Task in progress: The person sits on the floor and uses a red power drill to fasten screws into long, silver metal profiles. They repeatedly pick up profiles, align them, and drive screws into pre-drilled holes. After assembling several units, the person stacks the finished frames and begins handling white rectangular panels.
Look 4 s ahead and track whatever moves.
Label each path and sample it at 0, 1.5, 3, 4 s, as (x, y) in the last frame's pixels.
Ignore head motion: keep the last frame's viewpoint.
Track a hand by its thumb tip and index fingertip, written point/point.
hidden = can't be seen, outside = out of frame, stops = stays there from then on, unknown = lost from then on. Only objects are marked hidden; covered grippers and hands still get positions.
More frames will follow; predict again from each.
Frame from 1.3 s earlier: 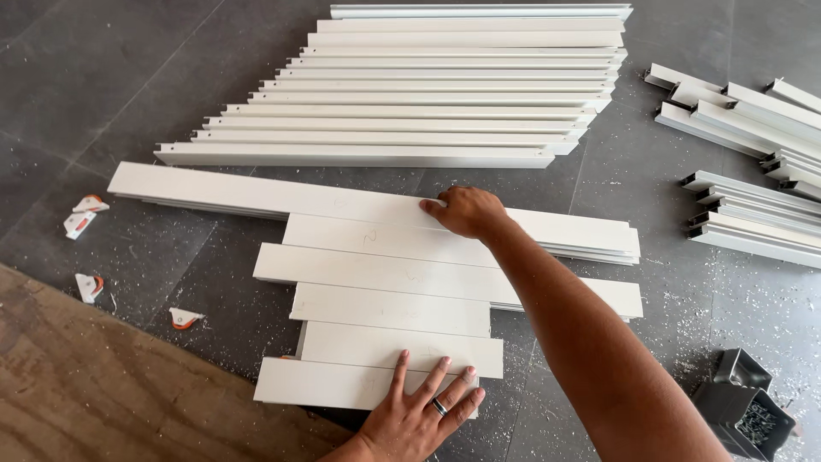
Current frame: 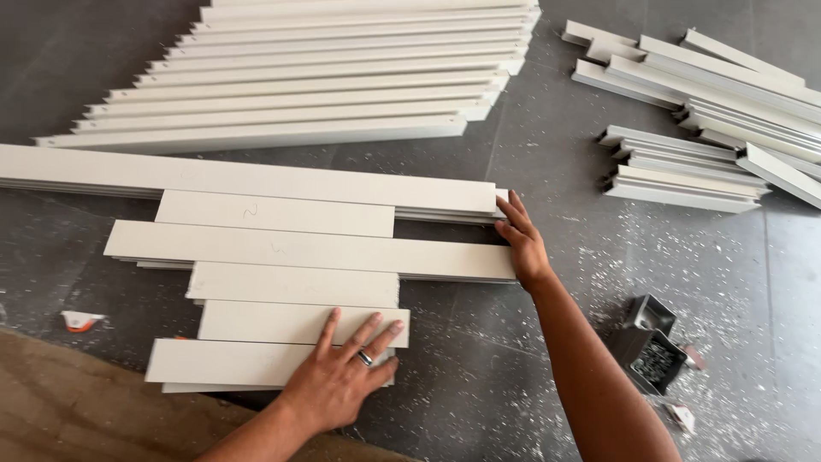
black plastic screw container: (647, 346) (669, 354) outside outside
left hand: (364, 380)/(394, 363) (320, 401)/(329, 350) (435, 316)/(426, 258) (519, 191)/(515, 159)
right hand: (500, 222)/(496, 195) (637, 361)/(651, 341) outside (699, 230)/(696, 208)

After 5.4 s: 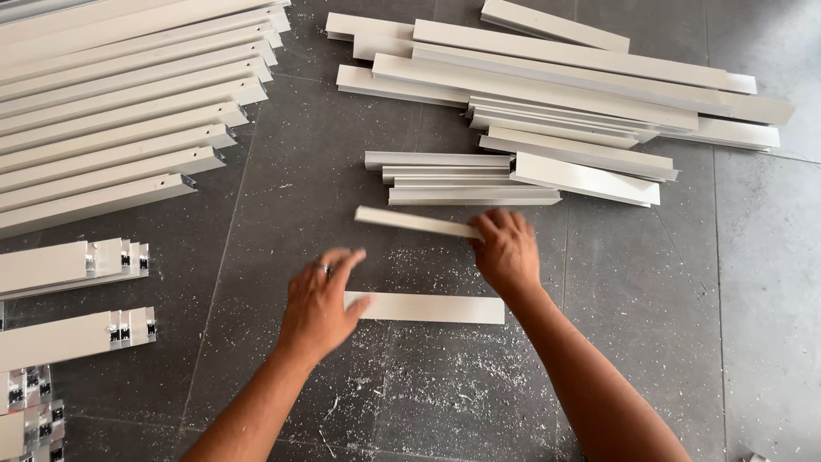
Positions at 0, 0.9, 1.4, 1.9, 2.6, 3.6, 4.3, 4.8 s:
short white metal profile: (419, 223) (402, 292) (396, 281) (404, 282) stops
short white metal profile: (473, 196) (473, 196) (473, 196) (468, 191) (453, 205) (428, 326) stops
short white metal profile: (462, 182) (462, 182) (462, 182) (462, 182) (462, 182) (474, 182) (470, 208) (411, 269)
left hand: (370, 301)/(357, 253) (365, 299)/(358, 278) (349, 275)/(339, 255) (349, 277)/(335, 256) (341, 268)/(326, 241) (371, 329)/(377, 298) (371, 340)/(374, 302) (368, 340)/(370, 300)
right hand: (463, 239)/(466, 225) (435, 303)/(440, 286) (441, 287)/(452, 267) (483, 214)/(493, 190) (498, 223)/(502, 190) (475, 208)/(484, 172) (485, 226)/(483, 189) (422, 285)/(418, 246)

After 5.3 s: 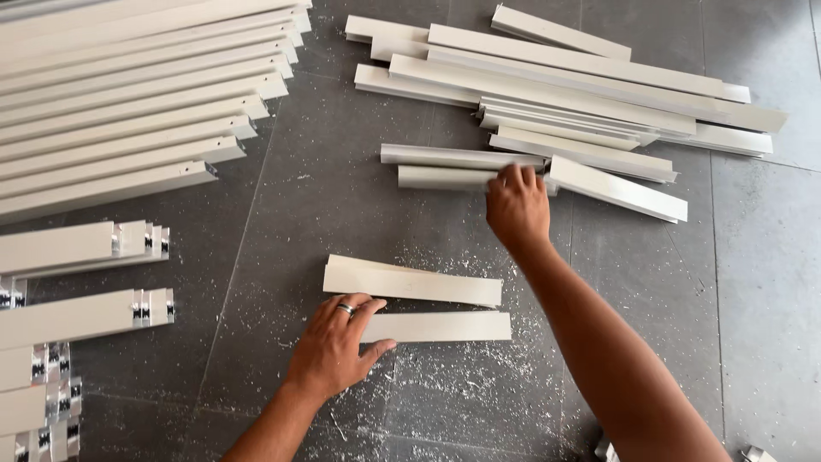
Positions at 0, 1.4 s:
short white metal profile: (476, 180) (407, 270)
left hand: (387, 342)/(374, 297) (324, 295)/(286, 235)
right hand: (488, 203)/(492, 190) (416, 290)/(416, 242)

